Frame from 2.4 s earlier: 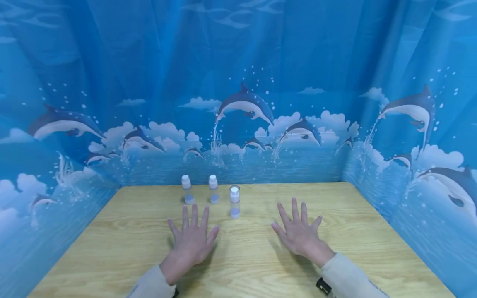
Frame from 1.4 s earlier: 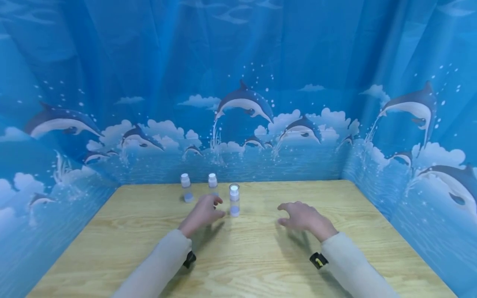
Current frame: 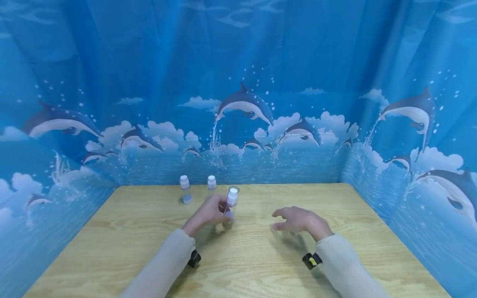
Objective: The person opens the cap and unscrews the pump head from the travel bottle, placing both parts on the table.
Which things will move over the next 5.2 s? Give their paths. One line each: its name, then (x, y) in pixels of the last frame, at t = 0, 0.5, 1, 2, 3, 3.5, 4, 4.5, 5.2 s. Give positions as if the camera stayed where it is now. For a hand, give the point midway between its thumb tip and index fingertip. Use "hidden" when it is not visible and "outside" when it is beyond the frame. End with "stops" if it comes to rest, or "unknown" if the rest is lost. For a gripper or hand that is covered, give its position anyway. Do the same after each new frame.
clear travel bottle: (230, 209) (226, 221) (224, 227) (224, 232) (224, 233) (224, 235) (224, 236) (226, 237) (230, 240)
clear plastic cap: (233, 192) (239, 206) (241, 216) (243, 223) (242, 224) (244, 228) (244, 228) (246, 229) (249, 233)
white pump head: (233, 197) (235, 211) (236, 220) (239, 225) (238, 226) (239, 229) (239, 229) (241, 232) (245, 235)
left hand: (231, 216) (225, 230) (223, 236) (223, 239) (222, 239) (223, 241) (223, 241) (224, 242) (228, 245)
right hand: (272, 222) (273, 223) (271, 223) (271, 224) (271, 224) (269, 226) (267, 226) (262, 226) (253, 232)

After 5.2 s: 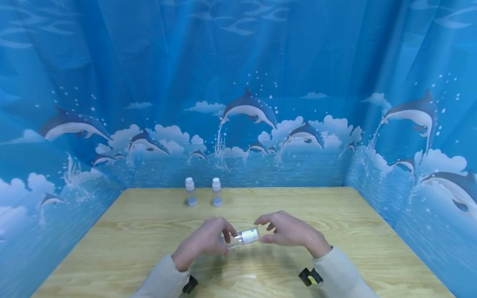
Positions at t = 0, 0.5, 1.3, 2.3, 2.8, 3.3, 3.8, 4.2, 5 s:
right hand: (257, 233) (255, 235) (248, 240) (248, 242) (248, 242) (248, 241) (248, 240) (248, 239) (247, 236)

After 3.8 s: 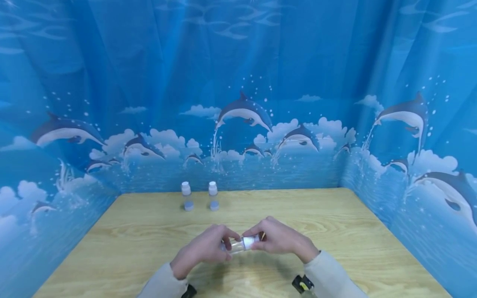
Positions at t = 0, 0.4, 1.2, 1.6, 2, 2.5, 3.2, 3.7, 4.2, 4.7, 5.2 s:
clear travel bottle: (236, 246) (235, 245) (234, 242) (232, 241) (232, 241) (236, 242) (229, 239) (224, 237) stops
clear plastic cap: (254, 241) (254, 240) (252, 236) (251, 234) (250, 234) (254, 234) (261, 233) (266, 232) (265, 236) (266, 236) (271, 230)
white pump head: (250, 243) (249, 241) (247, 238) (246, 236) (245, 235) (249, 236) (243, 233) (238, 232) stops

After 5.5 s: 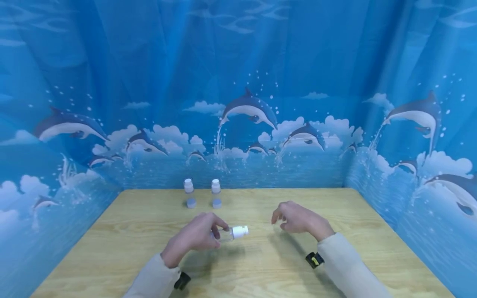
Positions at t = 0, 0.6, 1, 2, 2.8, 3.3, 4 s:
clear plastic cap: (278, 227) (282, 224) (283, 219) (289, 210) (293, 207) (296, 207) (298, 208)
right hand: (277, 227) (280, 224) (282, 220) (289, 210) (293, 206) stops

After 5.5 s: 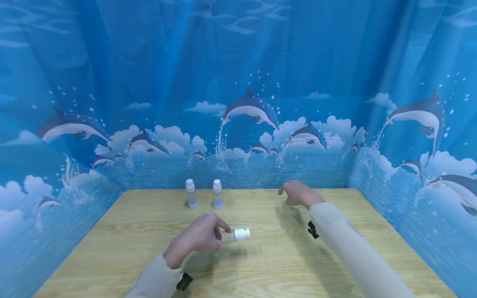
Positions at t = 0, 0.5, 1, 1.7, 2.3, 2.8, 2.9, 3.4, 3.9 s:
right hand: (283, 200) (274, 202) (269, 204) (260, 211) (258, 216) (257, 220) (255, 221) (251, 226) (250, 229)

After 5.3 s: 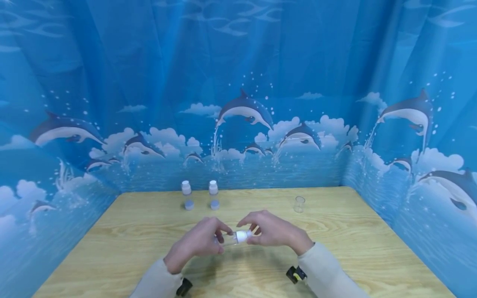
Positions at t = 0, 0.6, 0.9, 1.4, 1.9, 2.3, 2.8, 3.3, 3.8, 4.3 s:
clear travel bottle: (228, 240) (230, 240) (231, 242) (233, 242) (235, 246) stops
white pump head: (243, 237) (244, 236) (245, 238) (246, 236) (250, 240) stops
left hand: (227, 245) (229, 246) (230, 248) (231, 248) (233, 252) stops
right hand: (241, 235) (239, 240) (240, 242) (242, 241) (241, 240) (241, 242) (243, 245) stops

